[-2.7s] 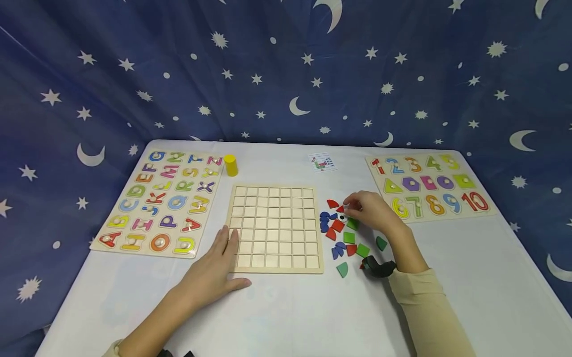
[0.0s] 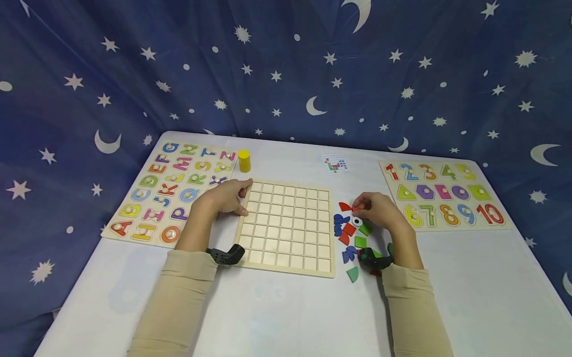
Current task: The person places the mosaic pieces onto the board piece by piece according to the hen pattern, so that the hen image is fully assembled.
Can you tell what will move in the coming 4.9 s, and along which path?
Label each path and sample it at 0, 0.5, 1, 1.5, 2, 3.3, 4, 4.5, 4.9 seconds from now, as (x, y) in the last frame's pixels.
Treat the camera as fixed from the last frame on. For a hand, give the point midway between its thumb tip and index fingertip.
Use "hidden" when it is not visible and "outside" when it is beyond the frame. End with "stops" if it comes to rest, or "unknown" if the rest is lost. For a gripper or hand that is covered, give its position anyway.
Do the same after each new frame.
red triangle mosaic piece: (356, 208) (354, 199) (270, 205) (252, 204) stops
right hand: (352, 211) (344, 204) (268, 208) (251, 206) (249, 208) (314, 194) (353, 220) stops

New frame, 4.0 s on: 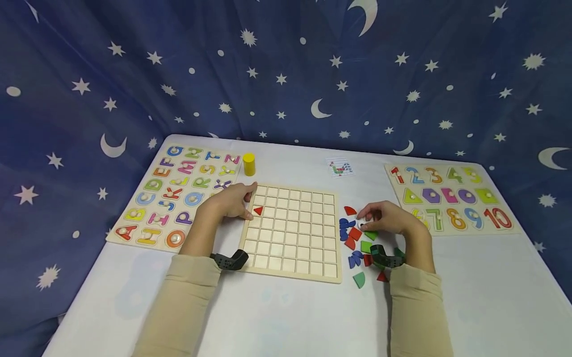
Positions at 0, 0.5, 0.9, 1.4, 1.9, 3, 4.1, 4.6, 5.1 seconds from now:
white eye tile with black dot: (362, 223) (362, 223) (365, 222) (353, 205) (297, 203) (273, 208) (269, 210) stops
right hand: (358, 224) (359, 224) (361, 224) (352, 206) (297, 203) (272, 207) (269, 211) (270, 211) (278, 207)

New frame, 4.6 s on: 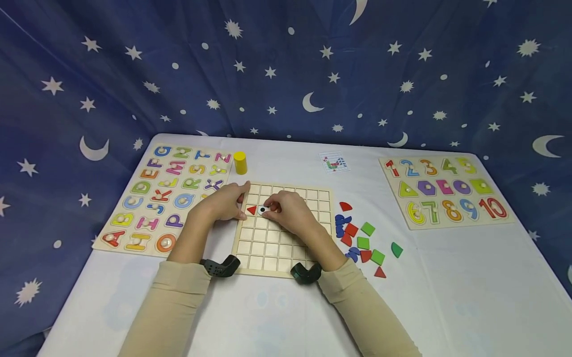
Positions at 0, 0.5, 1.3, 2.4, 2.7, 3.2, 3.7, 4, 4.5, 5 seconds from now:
red quarter-circle mosaic piece: (345, 206) (345, 206) (344, 205) (346, 192) (335, 184) (285, 182) (268, 194) (266, 198) (264, 201) (264, 202)
right hand: (263, 211) (272, 206) (341, 208) (341, 197) (328, 187) (285, 184) (268, 194) (267, 196) stops

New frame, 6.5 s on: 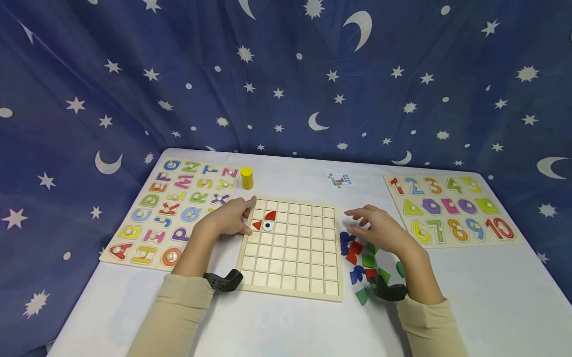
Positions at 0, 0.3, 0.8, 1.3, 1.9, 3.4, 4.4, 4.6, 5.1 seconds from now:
green square mosaic piece: (372, 247) (372, 247) (371, 243) (367, 235) (368, 230) (339, 226) (298, 237) (295, 240) (290, 240)
right hand: (345, 223) (362, 235) (366, 241) (363, 235) (364, 233) (342, 225) (301, 235) (297, 238) (292, 237)

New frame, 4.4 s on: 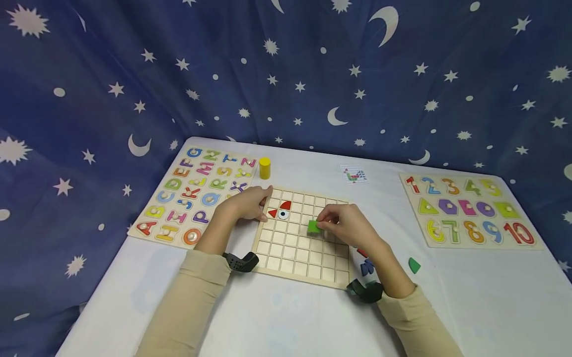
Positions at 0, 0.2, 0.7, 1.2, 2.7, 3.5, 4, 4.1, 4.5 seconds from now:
green square mosaic piece: (314, 227) (311, 230) (306, 230) (300, 229) (281, 225) stops
right hand: (316, 225) (313, 228) (308, 227) (302, 226) (282, 222) (283, 226) (283, 225) (283, 225) (288, 221)

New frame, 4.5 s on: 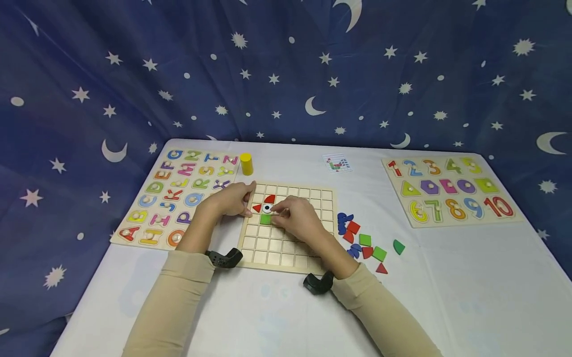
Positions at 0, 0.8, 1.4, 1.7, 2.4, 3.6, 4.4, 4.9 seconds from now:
green square mosaic piece: (365, 240) (366, 239) (363, 218) (363, 211) (357, 204) (345, 199) (279, 220) (268, 231)
right hand: (270, 215) (361, 228) (361, 212) (360, 211) (352, 205) (344, 201) (279, 221) (267, 233)

